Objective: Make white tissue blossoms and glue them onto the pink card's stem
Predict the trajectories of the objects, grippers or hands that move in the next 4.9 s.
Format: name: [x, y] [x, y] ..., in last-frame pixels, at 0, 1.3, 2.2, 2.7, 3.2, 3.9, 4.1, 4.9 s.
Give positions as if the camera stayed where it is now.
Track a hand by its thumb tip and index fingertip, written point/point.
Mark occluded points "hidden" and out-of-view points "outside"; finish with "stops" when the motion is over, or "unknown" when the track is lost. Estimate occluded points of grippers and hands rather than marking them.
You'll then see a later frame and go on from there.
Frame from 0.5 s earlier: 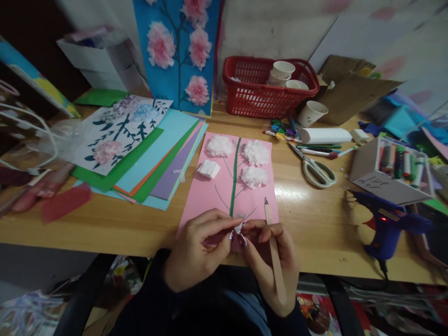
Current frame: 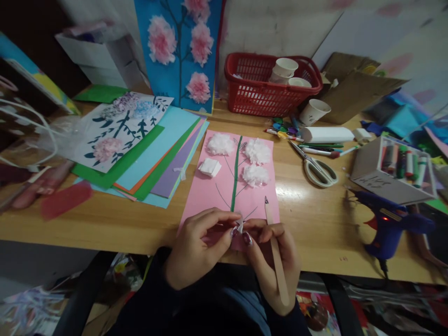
pointed wooden craft stick: [275, 252] [277, 250] [295, 257] [298, 258] [299, 264] [318, 273] [299, 265] [296, 278]
small white tissue square: [239, 227] [241, 224] [243, 243] [248, 236] [250, 238] [254, 236] [255, 237] [249, 234]
left hand: [231, 230]/[242, 221] [233, 219]/[236, 227] [241, 235]/[237, 250] [241, 236]/[239, 232] [241, 231]/[245, 233] [244, 229]/[235, 211] [245, 232]/[235, 215] [247, 232]/[240, 214]
right hand: [248, 236]/[261, 245] [252, 233]/[263, 242] [261, 240]/[271, 241] [261, 239]/[279, 247] [264, 244]/[281, 251] [285, 252]/[295, 258] [265, 244]/[283, 254] [263, 255]/[276, 271]

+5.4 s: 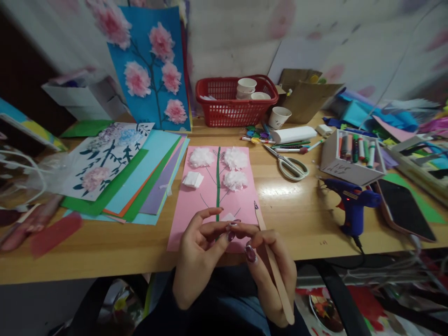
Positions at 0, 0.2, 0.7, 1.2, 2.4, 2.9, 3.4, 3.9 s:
pointed wooden craft stick: [272, 261] [316, 258] [280, 176] [279, 173] [274, 178] [258, 175] stops
small white tissue square: [232, 230] [235, 227] [239, 195] [249, 181] [248, 181] hidden hidden hidden
left hand: [233, 230]/[220, 211] [235, 222]/[222, 208] [238, 194]/[241, 195] [253, 186]/[246, 169] [244, 180]/[256, 170] [231, 231]/[234, 174] [231, 233]/[230, 173] [231, 232]/[229, 176]
right hand: [247, 251]/[248, 254] [308, 236]/[280, 234] [304, 145]/[273, 179] [285, 148]/[265, 175] [273, 156]/[261, 180] [255, 154]/[258, 176] [275, 126]/[267, 161] [281, 139]/[280, 163]

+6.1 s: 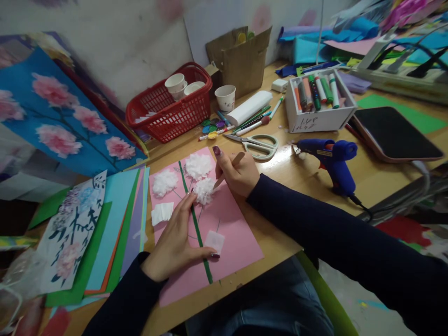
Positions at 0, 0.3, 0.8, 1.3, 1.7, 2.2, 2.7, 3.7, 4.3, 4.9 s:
pointed wooden craft stick: [229, 169] [234, 164] [224, 180] [225, 177] [229, 171] [249, 187] [248, 198] [234, 200] [225, 202] [231, 202]
small white tissue square: [214, 243] [214, 243] [214, 243] [214, 243] [214, 243] [217, 241] [211, 211] [203, 202] hidden hidden
left hand: [217, 250]/[198, 193] [216, 250]/[198, 195] [208, 203]/[199, 180] [202, 194]/[200, 177] [203, 191]/[199, 177] [214, 234]/[208, 234] [207, 210]/[200, 204] [199, 209]/[195, 196] [211, 226]/[190, 197] [212, 225]/[188, 196]
right hand: [214, 150]/[218, 181] [220, 145]/[219, 171] [214, 191]/[218, 192] [219, 187]/[219, 190] [233, 161]/[213, 164] [231, 167]/[245, 207] [229, 180]/[240, 217] [213, 189]/[223, 208] [204, 192]/[218, 205] [213, 194]/[224, 209]

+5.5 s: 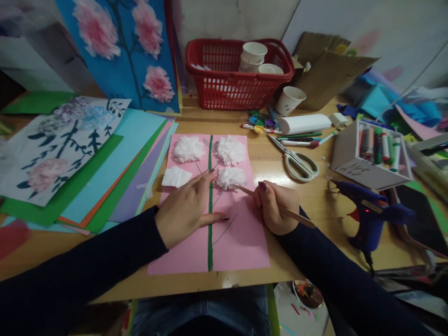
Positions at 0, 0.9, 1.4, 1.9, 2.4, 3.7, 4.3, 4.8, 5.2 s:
pointed wooden craft stick: [277, 206] [300, 202] [325, 176] [432, 257] [402, 261] [281, 213] [290, 225] [293, 228] [286, 225]
blue hot glue gun: [373, 210] [373, 210] [373, 210] [375, 210] [370, 221] [270, 206] [276, 207] [279, 204] [272, 204]
left hand: [226, 217]/[220, 178] [215, 199]/[213, 180] [189, 187]/[186, 169] [240, 196]/[244, 168] [240, 179]/[240, 174] stops
right hand: [260, 184]/[261, 209] [295, 172]/[278, 204] [322, 161]/[301, 172] [354, 219]/[367, 214] [331, 216]/[329, 215] [248, 211]/[265, 224] [256, 212]/[271, 227] [258, 210]/[277, 226] [251, 209]/[268, 225]

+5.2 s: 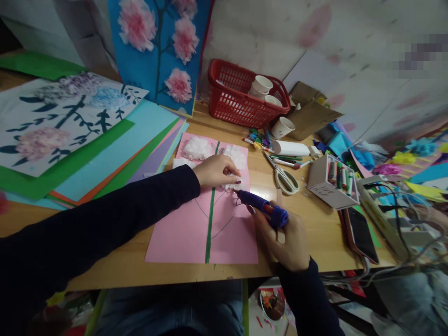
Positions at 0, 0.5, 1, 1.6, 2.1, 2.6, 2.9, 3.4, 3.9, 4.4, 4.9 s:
pointed wooden craft stick: [280, 224] [286, 229] [282, 232] [295, 199] hidden hidden hidden hidden hidden hidden hidden
blue hot glue gun: [266, 208] [272, 210] [266, 212] [303, 208] [344, 217] [404, 231] outside [394, 255] [373, 244] [284, 213] [277, 211]
long translucent glue stick: hidden hidden hidden hidden [243, 85] [247, 70] outside hidden outside outside outside
left hand: [239, 181]/[239, 178] [239, 182]/[239, 179] [238, 181]/[239, 179] [238, 179]/[240, 178] [246, 78]/[245, 72] [247, 49]/[245, 39] [362, 86]/[338, 84] [433, 217]/[394, 232] [358, 214]/[361, 204] [209, 207]/[214, 208] [207, 206]/[216, 207]
right hand: [252, 209]/[264, 224] [258, 211]/[269, 227] [254, 214]/[263, 227] [273, 209]/[271, 226] unknown

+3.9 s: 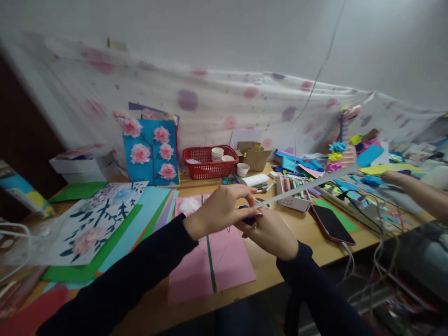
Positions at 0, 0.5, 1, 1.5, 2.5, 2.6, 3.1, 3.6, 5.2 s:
blue hot glue gun: [248, 217] [244, 226] [244, 225] [248, 225] [246, 222] [246, 222] [244, 225] [245, 227] [279, 227]
long translucent glue stick: [305, 188] [315, 218] [313, 218] [320, 222] [306, 207] [306, 207] [305, 212] [306, 215] [339, 250]
left hand: [256, 209]/[255, 204] [205, 244]/[210, 244] [203, 244]/[211, 243] [204, 242]/[211, 242] [226, 225]/[224, 229] [212, 240]/[208, 248] [202, 256]/[209, 255] [201, 244]/[208, 247] [205, 243]/[209, 244]
right hand: [237, 219]/[239, 226] [235, 225]/[243, 240] [235, 226]/[245, 240] [239, 225]/[248, 238] [238, 223]/[245, 235] [237, 223]/[243, 233] [233, 226]/[237, 234] [235, 228]/[239, 236] [279, 235]/[281, 235]

